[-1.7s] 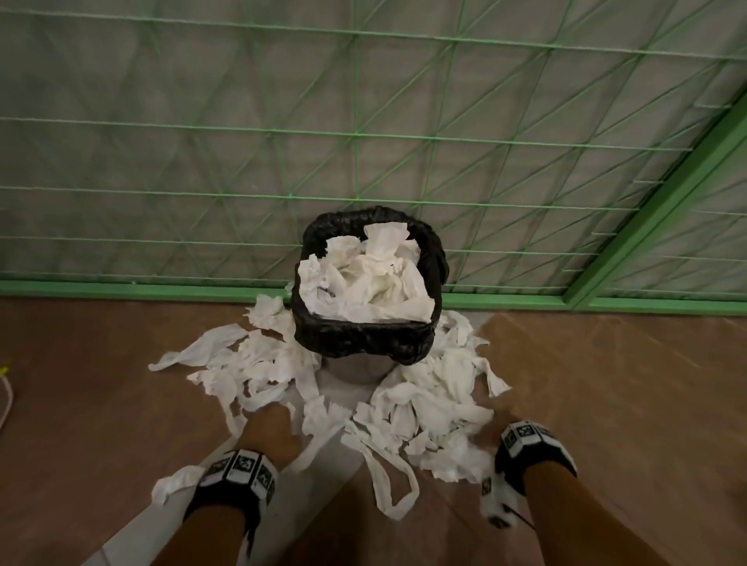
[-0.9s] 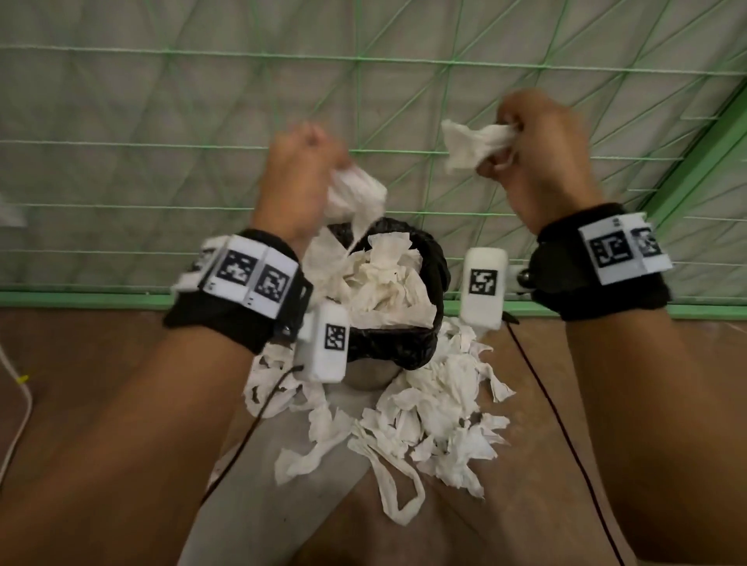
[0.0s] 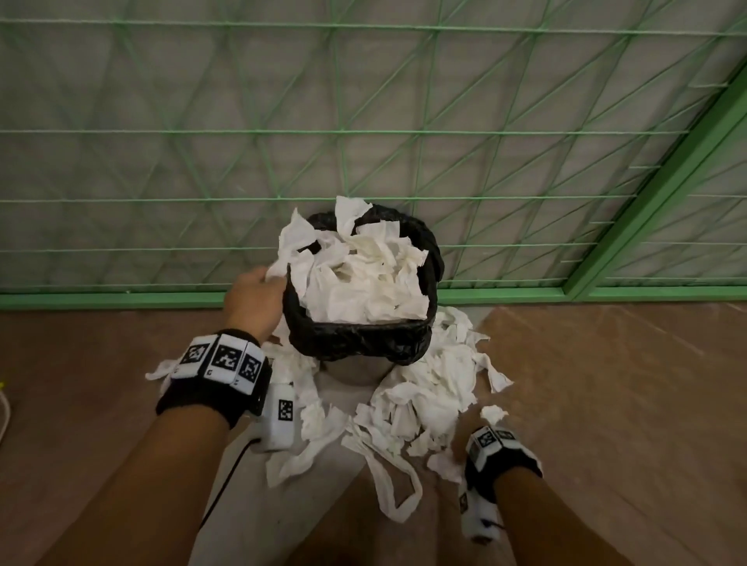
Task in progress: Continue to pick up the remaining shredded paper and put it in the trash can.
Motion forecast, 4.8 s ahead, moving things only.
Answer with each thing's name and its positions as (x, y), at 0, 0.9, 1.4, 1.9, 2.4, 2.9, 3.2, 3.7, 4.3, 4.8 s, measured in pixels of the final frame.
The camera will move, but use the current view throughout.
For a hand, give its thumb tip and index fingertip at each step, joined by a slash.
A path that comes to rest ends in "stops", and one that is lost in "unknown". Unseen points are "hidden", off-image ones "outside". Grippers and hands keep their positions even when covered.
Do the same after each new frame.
looped white paper strip: (385, 478) (385, 478) (401, 473) (332, 433) (346, 348) (370, 204) hidden hidden hidden hidden
bunch of shredded white paper: hidden hidden (456, 351) (481, 297) (396, 162) hidden hidden hidden hidden hidden
small twisted white paper piece: (179, 491) (179, 491) (179, 491) (179, 491) hidden hidden hidden hidden hidden (284, 250)
torn white paper piece: hidden hidden hidden hidden hidden hidden hidden hidden (448, 327) (466, 189)
left hand: (288, 276)/(296, 286) (259, 269)/(268, 265) (403, 484)/(380, 424) (336, 437)/(325, 427) (234, 344)/(238, 332) (344, 192)/(358, 199) (357, 307)/(355, 316) (284, 235)/(294, 234) (216, 465)/(208, 470) (272, 252)/(284, 236)
right hand: (453, 455)/(474, 408) (427, 206)/(421, 206) (439, 381)/(443, 370) (502, 279)/(490, 276) (428, 149)/(412, 159) (464, 313)/(471, 317) (420, 421)/(471, 395) (452, 375)/(459, 354) (443, 342)/(459, 348) (492, 181)/(482, 184)

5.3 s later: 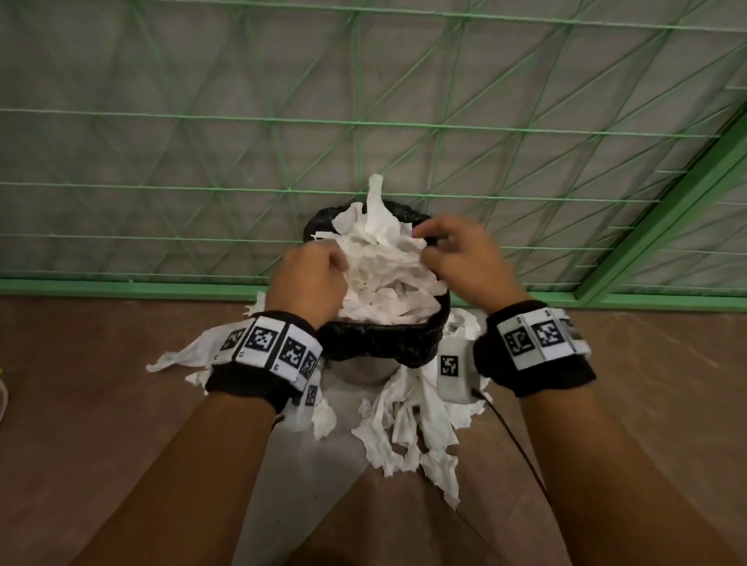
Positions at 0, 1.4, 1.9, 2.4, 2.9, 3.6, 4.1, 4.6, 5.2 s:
torn white paper strip: hidden (526, 157) (395, 204) hidden hidden hidden hidden hidden hidden
long white paper strip: hidden (275, 360) (284, 365) (321, 208) (377, 245) (384, 237) (384, 237) hidden hidden
small white paper piece: hidden (443, 479) (443, 479) (443, 479) (443, 400) (441, 175) hidden hidden hidden
ragged white paper bunch: hidden hidden hidden (358, 417) (358, 417) (349, 412) (363, 432) (363, 164) (328, 239)
crumpled white paper sheet: hidden (429, 384) (429, 384) (429, 384) (429, 384) (429, 384) (427, 382) (471, 329) (398, 221)
left hand: (324, 270)/(346, 270) (290, 376)/(280, 365) (285, 370)/(294, 360) (284, 79)/(321, 122) (367, 302)/(355, 268) (397, 468)/(406, 434) (347, 415)/(354, 418) (345, 197)/(334, 186) (339, 266)/(357, 268)
right hand: (415, 255)/(409, 237) (551, 114)/(548, 126) (368, 219)/(376, 233) (441, 423)/(448, 420) (425, 430)/(432, 399) (431, 143)/(431, 156) (390, 443)/(406, 406) (487, 325)/(487, 321) (425, 258)/(409, 198)

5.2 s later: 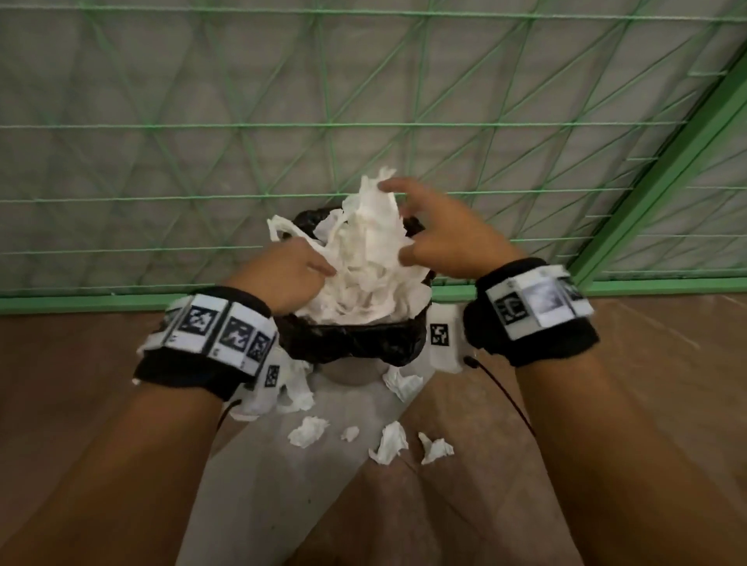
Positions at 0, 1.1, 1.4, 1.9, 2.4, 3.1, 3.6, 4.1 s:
crumpled white paper sheet: (376, 222) (384, 242) (384, 242) (384, 242) (384, 242) hidden hidden hidden
small white paper wad: (390, 442) (451, 275) (342, 193) hidden hidden hidden hidden hidden
crumpled white paper wad: hidden (253, 397) (253, 397) (266, 382) (236, 197) (323, 246) hidden hidden
crumpled white paper piece: (451, 328) (451, 328) (449, 327) (446, 324) (475, 281) hidden hidden hidden
left hand: (317, 270)/(336, 271) (318, 423)/(311, 398) (316, 401)/(277, 379) (284, 392)/(284, 393) (203, 183)/(221, 197) (332, 268)/(338, 229) (377, 283)/(382, 280) (248, 242)/(250, 229)
right hand: (401, 258)/(382, 199) (473, 264)/(464, 269) (347, 193)/(346, 165) (438, 342)/(451, 308) (474, 307)/(470, 300) (381, 299)/(385, 303) (457, 270)/(454, 273) (388, 389)/(394, 333)

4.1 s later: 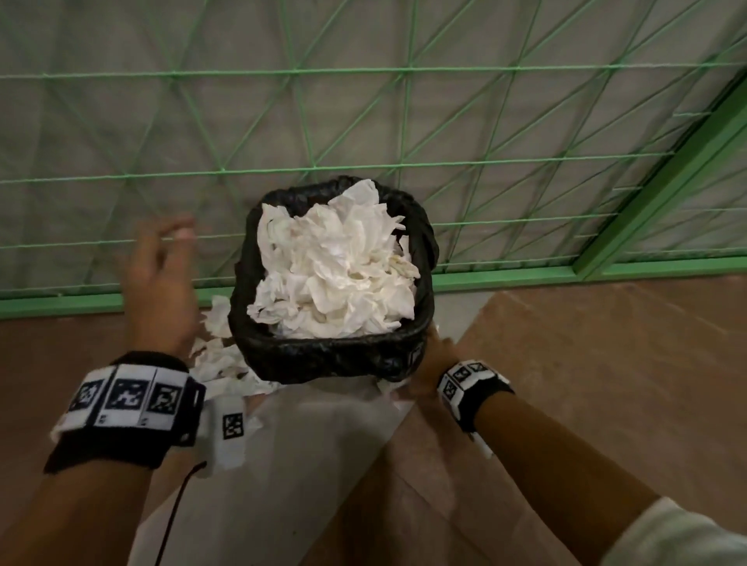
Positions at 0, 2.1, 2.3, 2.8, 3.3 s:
left hand: (195, 232)/(199, 215) (363, 251)/(371, 249) (364, 295)/(359, 303) (335, 243)/(376, 214) (227, 304)/(236, 305)
right hand: (384, 397)/(390, 330) (412, 318)/(402, 309) (393, 314)/(390, 310) (464, 222)/(464, 212) (369, 282)/(349, 285)

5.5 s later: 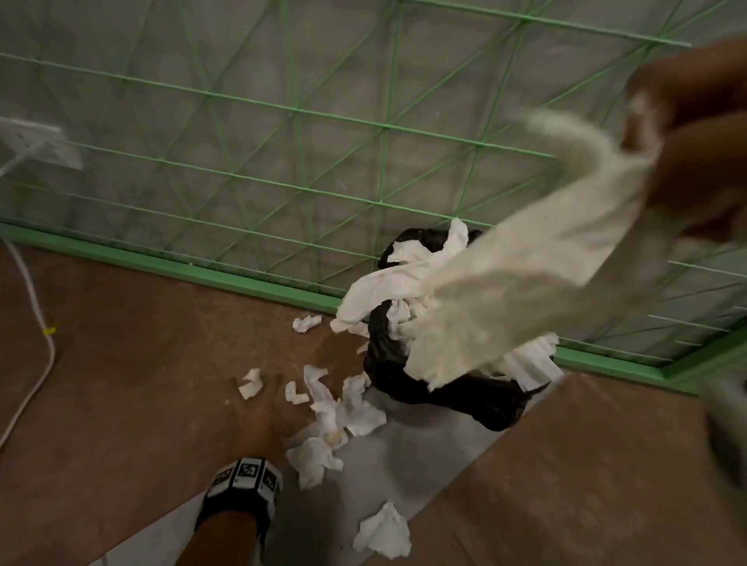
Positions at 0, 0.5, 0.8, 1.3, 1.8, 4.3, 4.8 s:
small crumpled paper scrap: (250, 383) (280, 339) (305, 304) hidden hidden hidden hidden
flat white paper piece: (383, 531) (383, 531) (419, 474) (509, 331) hidden hidden hidden

